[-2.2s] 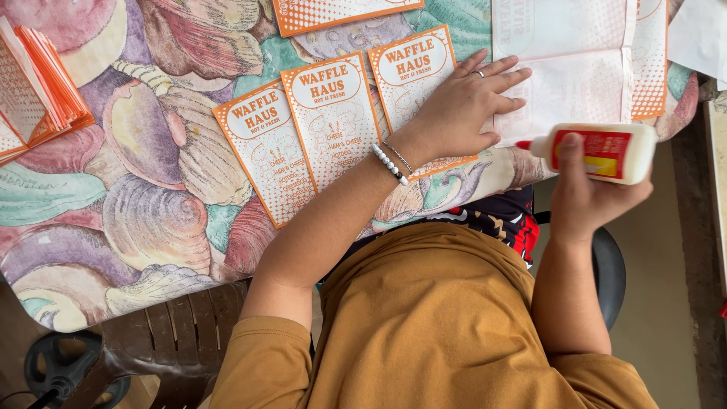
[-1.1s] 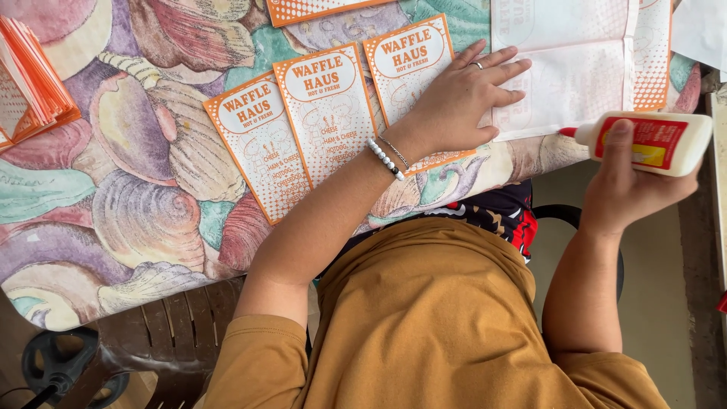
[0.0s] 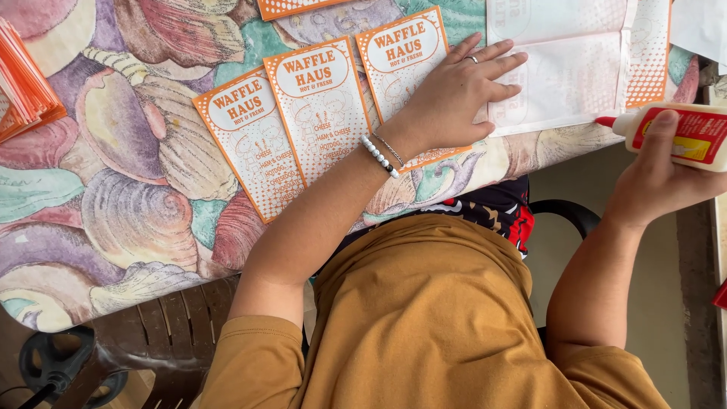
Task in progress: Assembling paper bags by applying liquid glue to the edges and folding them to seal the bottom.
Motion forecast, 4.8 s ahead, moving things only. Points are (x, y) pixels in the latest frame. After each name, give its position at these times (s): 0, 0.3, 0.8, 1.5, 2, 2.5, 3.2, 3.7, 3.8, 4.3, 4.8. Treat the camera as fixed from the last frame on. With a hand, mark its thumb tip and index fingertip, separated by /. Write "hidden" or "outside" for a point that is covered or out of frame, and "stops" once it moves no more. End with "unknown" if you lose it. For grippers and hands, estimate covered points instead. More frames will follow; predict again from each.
white glue bottle with red nozzle: (679, 135) (660, 140) (676, 138) (659, 139) (687, 133) (712, 139) (719, 140) outside outside stops
left hand: (488, 123)/(517, 95) (488, 125)/(515, 96) (487, 126)/(515, 97) (487, 127)/(514, 97) (486, 127)/(514, 97) (485, 127)/(513, 98) (487, 125)/(511, 99) (508, 44)/outside (506, 41)/outside (525, 44)/outside (546, 50)/outside
right hand: (672, 110)/(682, 123) (644, 115)/(672, 128) (666, 112)/(692, 124) (641, 117)/(674, 128) (681, 109)/(705, 118) (710, 116)/outside (712, 115)/outside outside outside outside outside

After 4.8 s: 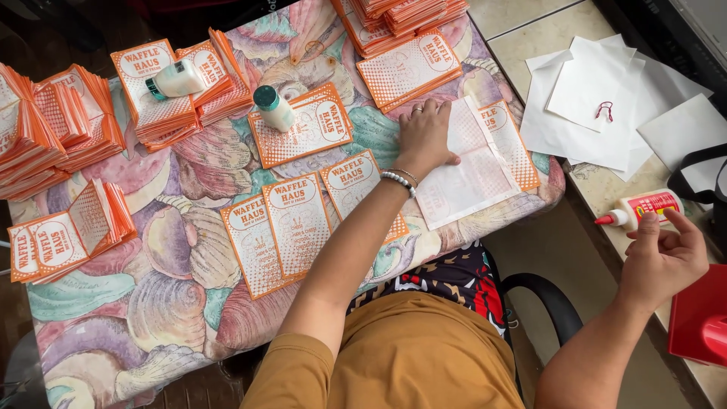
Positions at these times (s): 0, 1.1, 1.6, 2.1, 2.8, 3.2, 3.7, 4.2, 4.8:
orange and white Waffle Haus paper bag: (466, 165) (497, 206) (454, 238) (447, 250) (438, 252) (438, 251) (414, 246) (426, 250) (425, 259)
left hand: (458, 160)/(447, 104) (486, 203)/(471, 197) (436, 216)/(432, 207) (419, 223)/(419, 215) (419, 225)/(419, 221) (424, 229)/(424, 229) (391, 221)/(392, 220) (412, 238)/(409, 231) (418, 244)/(418, 237)
right hand: (653, 212)/(663, 211) (536, 212)/(578, 183) (476, 221)/(543, 175) (481, 226)/(548, 184) (473, 228)/(499, 200) (443, 244)/(464, 220) (544, 211)/(540, 213) (444, 231)/(494, 184) (452, 239)/(506, 190)

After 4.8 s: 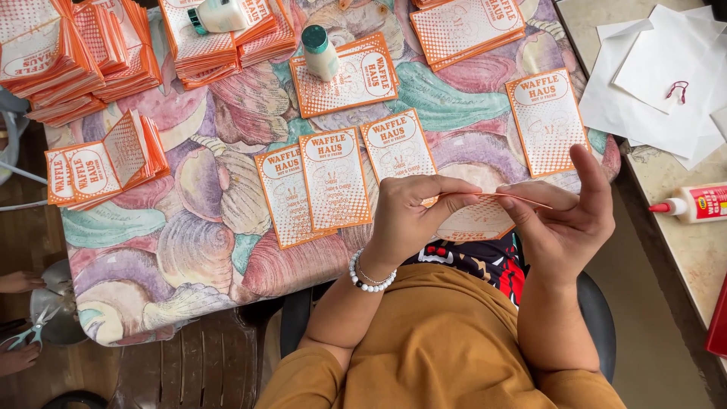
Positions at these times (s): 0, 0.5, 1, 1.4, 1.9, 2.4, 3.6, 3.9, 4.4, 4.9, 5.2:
orange and white Waffle Haus paper bag: (477, 216) (470, 205) (476, 175) (488, 187) (504, 194) (499, 195) (502, 196) (495, 191) (471, 192) (483, 189) (472, 204)
left hand: (474, 198)/(475, 191) (471, 179)/(473, 177) (425, 163)/(421, 158) (448, 178)/(445, 148) (440, 167)/(439, 162) (429, 166)/(435, 165) (431, 166)/(435, 168) (440, 166)/(441, 166) (437, 163)/(440, 172) (434, 161)/(439, 168) (474, 184)/(474, 188)
right hand: (507, 199)/(581, 148) (476, 175)/(480, 178) (531, 197)/(578, 134) (516, 193)/(547, 141) (567, 179)/(618, 150) (577, 177)/(628, 151) (581, 175)/(632, 152) (559, 169)/(611, 146) (496, 173)/(500, 175) (607, 160)/(588, 165) (480, 185)/(481, 179)

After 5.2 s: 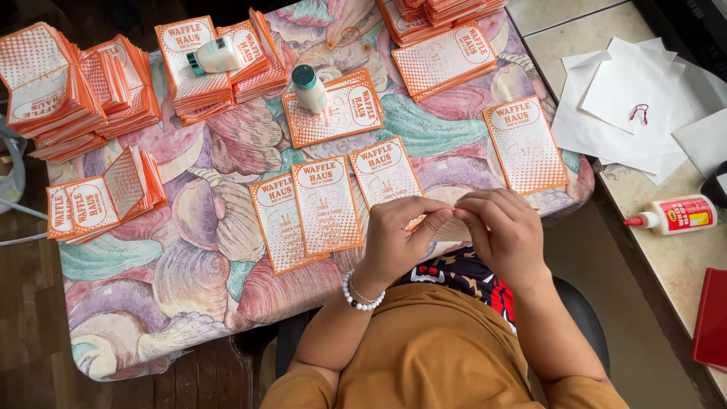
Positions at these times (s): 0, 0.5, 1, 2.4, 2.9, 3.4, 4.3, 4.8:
orange and white Waffle Haus paper bag: (451, 226) (453, 219) (435, 200) (448, 196) (439, 214) (452, 192) (483, 147) (525, 146)
left hand: (450, 208)/(451, 212) (412, 195)/(413, 200) (375, 182)/(378, 186) (409, 199)/(410, 196) (422, 209)/(423, 208) (399, 185)/(402, 185) (439, 198)/(436, 204) (417, 201)/(426, 200)
right hand: (459, 208)/(459, 202) (553, 194)/(549, 199) (521, 203)/(549, 159) (479, 193)/(485, 176) (450, 209)/(452, 211) (528, 196)/(527, 201) (511, 191)/(499, 199) (578, 169)/(574, 187)

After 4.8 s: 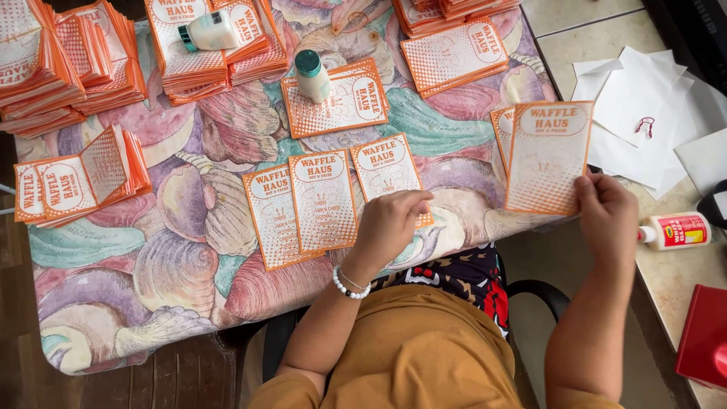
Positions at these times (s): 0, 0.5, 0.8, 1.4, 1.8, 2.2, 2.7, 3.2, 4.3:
orange and white Waffle Haus paper bag: (549, 158) (529, 151) (529, 144) stops
orange and white Waffle Haus paper bag: (389, 175) (389, 175) (389, 175) (436, 180) (441, 177) (461, 168) (450, 175) (440, 177) (447, 165)
left hand: (422, 203)/(430, 202) (412, 220)/(402, 224) (405, 233)/(399, 217) (432, 217)/(431, 217) (402, 223)/(372, 183) (456, 194)/(474, 188) (449, 205)/(469, 185) (443, 211)/(453, 191) (427, 215)/(451, 188)
right hand: (583, 178)/(578, 196) (571, 156)/(565, 155) (577, 153)/(581, 148) (473, 194)/(468, 179) (485, 187)/(509, 152) (512, 165)/(521, 120) (666, 199)/(700, 214) (647, 214)/(710, 227) unknown

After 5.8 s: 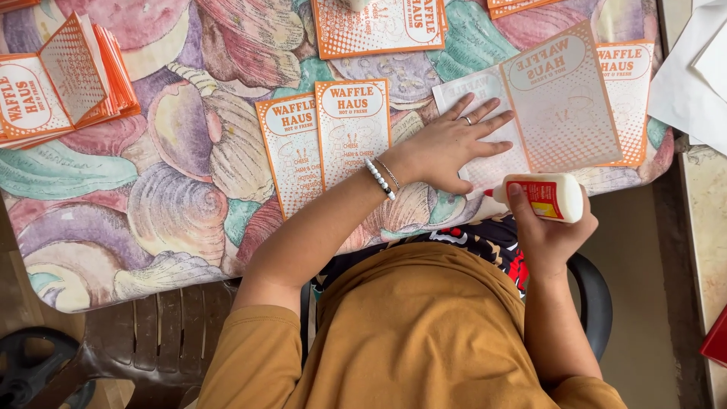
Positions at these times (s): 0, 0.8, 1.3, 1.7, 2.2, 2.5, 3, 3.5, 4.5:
white glue bottle with red nozzle: (542, 197) (549, 196) (561, 195) (562, 194) (586, 187) (573, 194) (572, 191) (585, 188) (684, 212)
orange and white Waffle Haus paper bag: (527, 109) (527, 108) (526, 108) (527, 109) (522, 118) (516, 116) (513, 116) (511, 117) (470, 134)
left hand: (467, 190)/(510, 148) (467, 190)/(513, 147) (465, 190)/(512, 148) (464, 189)/(512, 147) (462, 190)/(510, 146) (462, 190)/(509, 147) (462, 189)/(510, 146) (461, 190)/(508, 147) (443, 172)/(482, 173)
right hand: (510, 193)/(542, 184) (526, 179)/(556, 185) (539, 176)/(572, 179) (546, 174)/(581, 178) (575, 171)/(616, 176) (560, 183)/(614, 186) (564, 178)/(612, 178) (573, 174)/(626, 179) (661, 193)/(672, 202)

